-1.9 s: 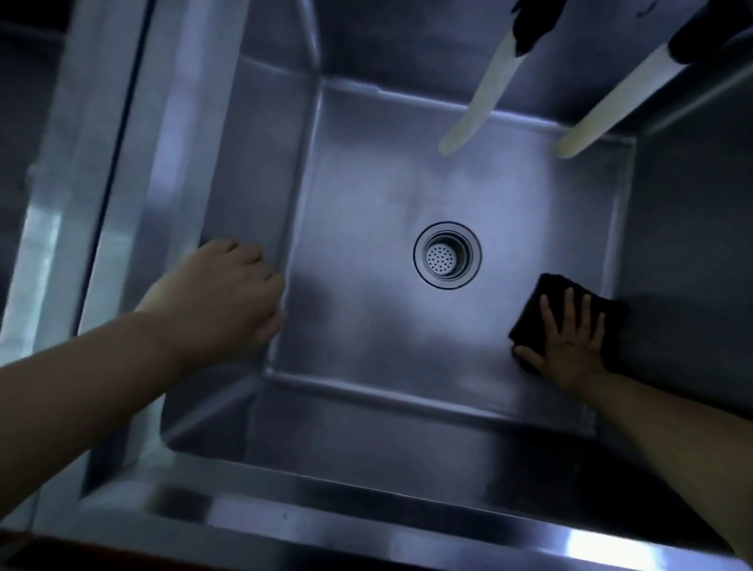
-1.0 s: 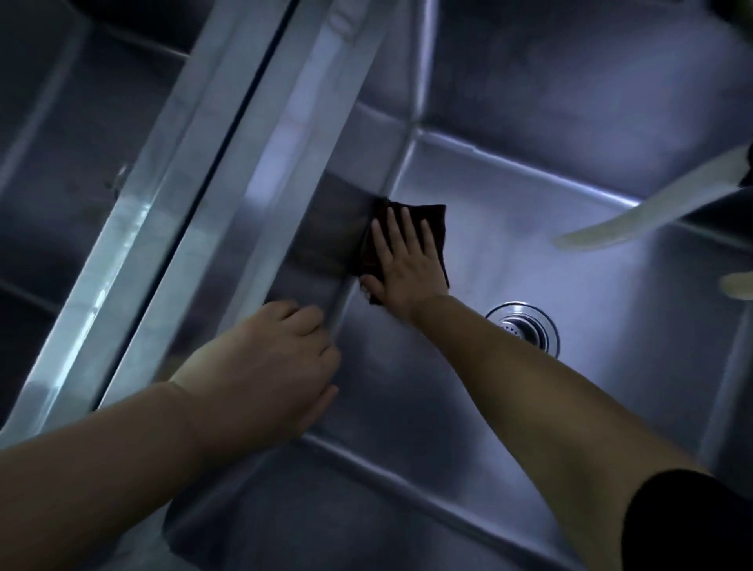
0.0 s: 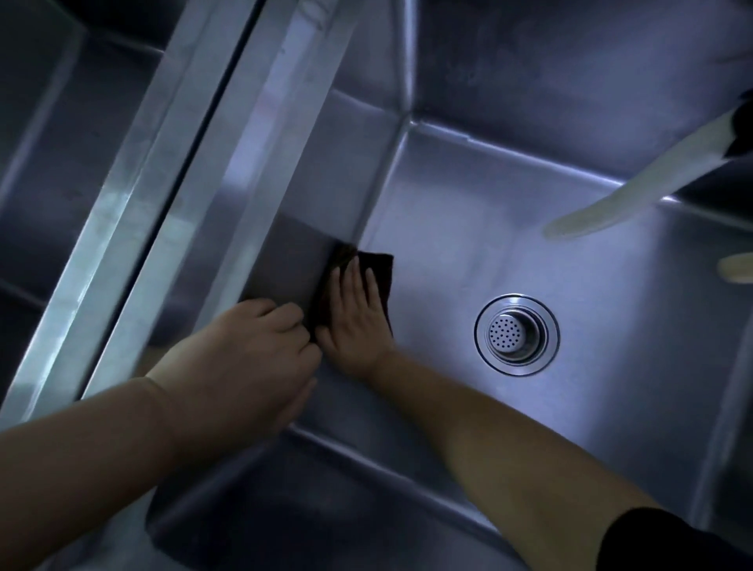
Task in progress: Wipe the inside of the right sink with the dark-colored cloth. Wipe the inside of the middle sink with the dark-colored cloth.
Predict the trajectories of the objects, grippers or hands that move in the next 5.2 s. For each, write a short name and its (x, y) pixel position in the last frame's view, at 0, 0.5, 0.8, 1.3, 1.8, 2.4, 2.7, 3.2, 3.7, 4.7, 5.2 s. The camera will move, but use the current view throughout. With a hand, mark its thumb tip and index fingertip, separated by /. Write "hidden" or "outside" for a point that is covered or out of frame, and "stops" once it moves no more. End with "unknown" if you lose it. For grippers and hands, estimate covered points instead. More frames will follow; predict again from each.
dark brown cloth: (353, 292) (399, 429) (535, 422) (481, 455) outside outside outside (39, 270) (137, 306) (212, 155) (157, 231)
left hand: (313, 374)/(291, 371) (308, 372)/(272, 380) (286, 387)/(258, 392) (283, 422)/(265, 409) outside outside outside outside outside/(15, 209) (35, 246)/(35, 172) (32, 246)/(36, 173)
right hand: (320, 326)/(336, 267) (406, 491)/(374, 442) (532, 476)/(501, 428) (495, 500)/(476, 416) outside outside outside (30, 289)/(52, 253) (103, 303)/(167, 298) (186, 169)/(203, 129) (131, 245)/(148, 206)

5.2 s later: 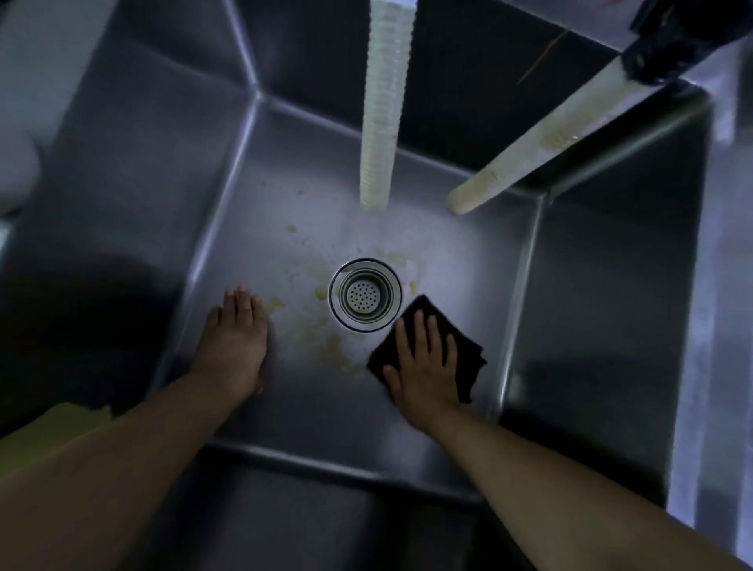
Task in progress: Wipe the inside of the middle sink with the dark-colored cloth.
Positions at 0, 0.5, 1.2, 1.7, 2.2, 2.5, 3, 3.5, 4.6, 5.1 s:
dark brown cloth: (426, 351) (435, 208) (480, 224) (385, 180) (277, 186) (381, 210) (331, 162) (282, 201) (229, 336) (292, 353)
left hand: (259, 385)/(251, 293) (259, 383)/(249, 293) (260, 381)/(249, 291) (250, 370)/(247, 291) (252, 375)/(248, 290) (254, 378)/(245, 291) (242, 326)/(245, 287) (251, 379)/(245, 289) (79, 354)/(95, 351) (103, 378)/(62, 375)
right hand: (386, 367)/(399, 321) (395, 201)/(421, 165) (443, 223)/(467, 193) (344, 157)/(393, 144) (241, 201)/(244, 157) (347, 227)/(356, 185) (289, 166)/(311, 123) (244, 225)/(243, 179) (193, 372)/(182, 322) (279, 392)/(253, 357)

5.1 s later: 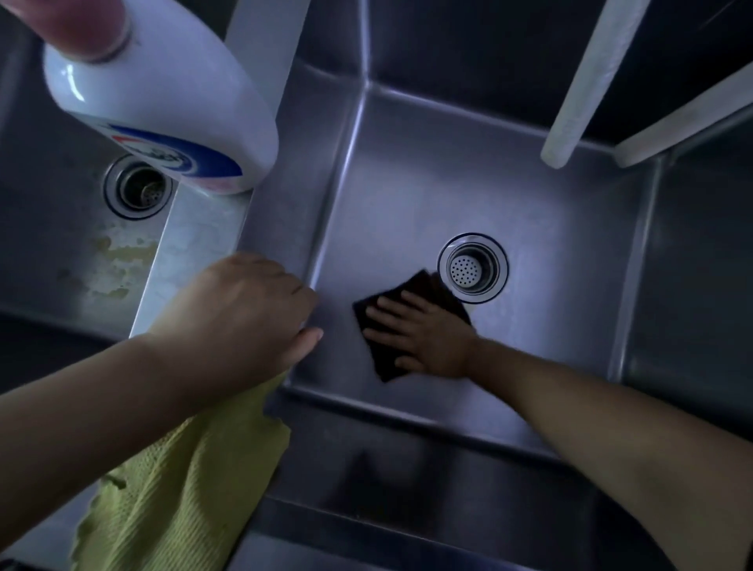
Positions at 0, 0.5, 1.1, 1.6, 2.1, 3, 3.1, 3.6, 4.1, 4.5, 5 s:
dark brown cloth: (408, 323) (404, 297) (481, 347) (359, 323) (509, 388) (491, 284) (489, 286) (492, 275) (495, 273) stops
left hand: (310, 325)/(278, 323) (307, 323)/(276, 321) (305, 318)/(274, 319) (292, 326)/(271, 325) (312, 323)/(279, 325) (423, 315)/(441, 267) (424, 310)/(443, 255) (420, 307)/(457, 253) (419, 311)/(455, 255) (421, 312)/(455, 256) (422, 317)/(457, 255)
right hand: (399, 358)/(374, 326) (375, 329)/(362, 285) (461, 378)/(439, 343) (328, 355)/(313, 312) (495, 420)/(475, 386) (460, 295)/(469, 271) (460, 301)/(466, 281) (453, 281)/(454, 273) (454, 292)/(458, 263) (452, 286)/(457, 278) (460, 285)/(458, 271)

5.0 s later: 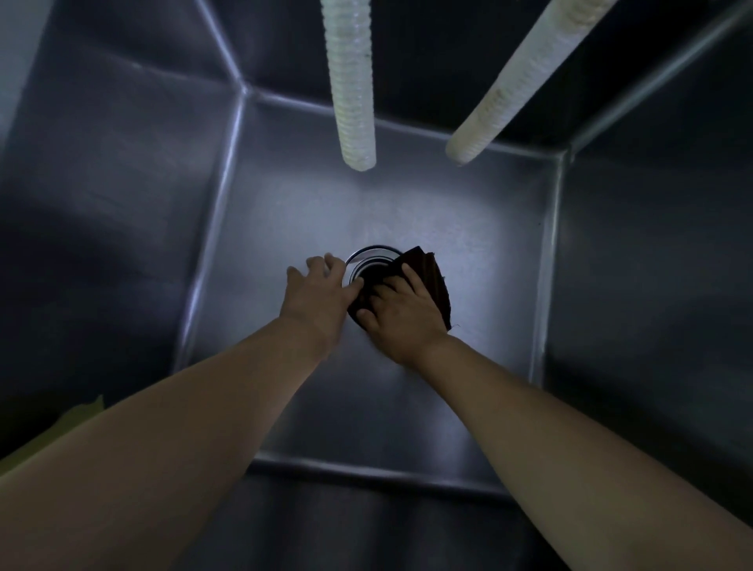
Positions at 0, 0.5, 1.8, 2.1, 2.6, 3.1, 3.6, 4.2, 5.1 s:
dark brown cloth: (404, 291) (458, 339) (346, 189) (425, 170) (468, 281) (467, 272) (509, 209) (466, 382) (305, 253)
left hand: (321, 344)/(357, 271) (320, 349)/(353, 263) (324, 350)/(316, 252) (325, 354)/(317, 254) (322, 353)/(317, 255) (323, 354)/(317, 255) (323, 354)/(318, 254) (323, 357)/(315, 256) (218, 304)/(220, 287)
right hand: (358, 305)/(363, 288) (426, 374)/(436, 326) (312, 224)/(314, 172) (385, 194)/(397, 141) (422, 304)/(441, 259) (429, 293)/(444, 249) (473, 211)/(497, 173) (423, 411)/(444, 354) (273, 297)/(268, 242)

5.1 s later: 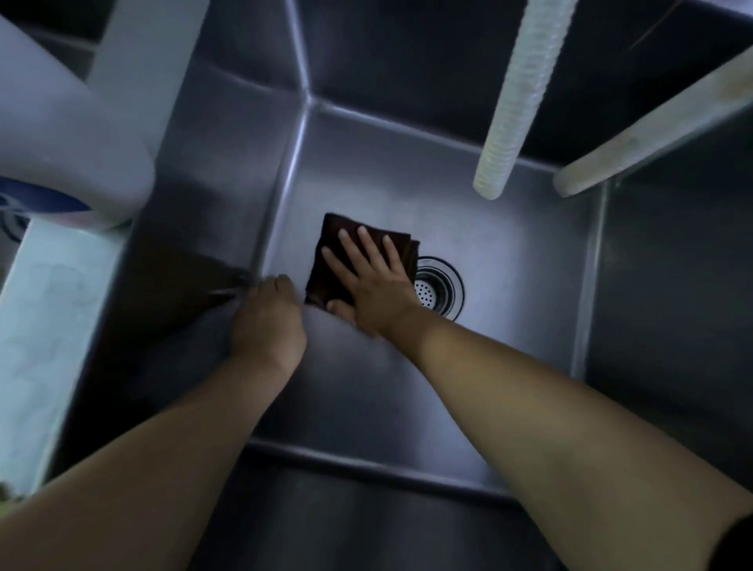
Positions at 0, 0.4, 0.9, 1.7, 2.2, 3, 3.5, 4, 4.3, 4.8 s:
dark brown cloth: (362, 261) (413, 174) (340, 157) (304, 335) (405, 400) (427, 419) (488, 345) (450, 432) (503, 439) (540, 350)
left hand: (285, 306)/(285, 289) (303, 337)/(284, 279) (312, 351)/(284, 274) (245, 435)/(239, 383) (296, 398)/(285, 378) (316, 408)/(301, 390) (326, 413)/(311, 390) (333, 419)/(320, 399) (336, 434)/(325, 401) (367, 434)/(368, 388)
right hand: (330, 301)/(328, 248) (376, 201)/(385, 152) (306, 189)/(305, 142) (281, 381)/(255, 334) (400, 445)/(370, 403) (416, 467)/(389, 425) (452, 375)/(458, 324) (437, 481)/(419, 430) (481, 483)/(462, 426) (494, 379)/(520, 323)

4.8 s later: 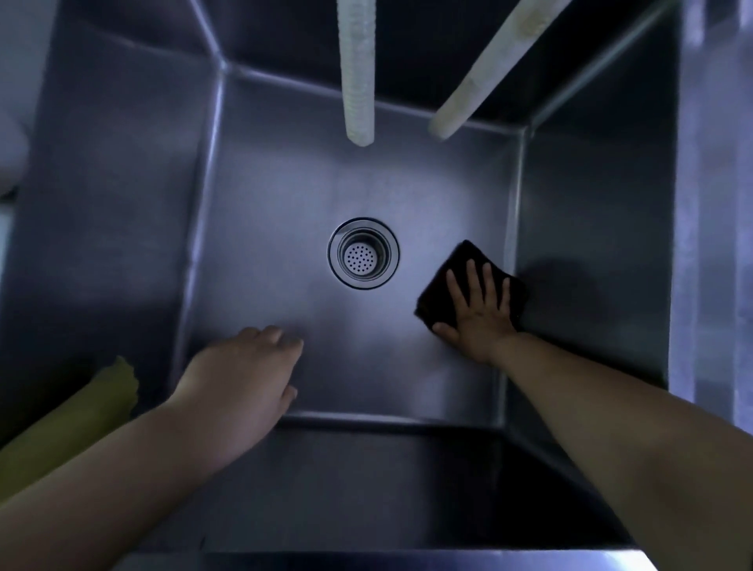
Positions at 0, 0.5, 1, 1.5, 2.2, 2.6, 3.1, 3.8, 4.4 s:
dark brown cloth: (468, 294) (480, 182) (477, 227) (462, 368) (422, 292) (426, 200) (275, 141) (415, 146) (468, 248)
left hand: (300, 380)/(301, 341) (294, 347)/(299, 286) (295, 358)/(302, 287) (295, 345)/(302, 288) (292, 336)/(299, 282) (294, 334)/(297, 281) (288, 319)/(292, 279) (290, 314)/(293, 271) (295, 360)/(300, 284)
right hand: (431, 325)/(450, 272) (440, 208)/(465, 163) (437, 250)/(466, 207) (431, 412)/(434, 352) (381, 326)/(400, 269) (379, 201)/(416, 165) (239, 179)/(235, 127) (385, 171)/(390, 122) (428, 265)/(452, 223)

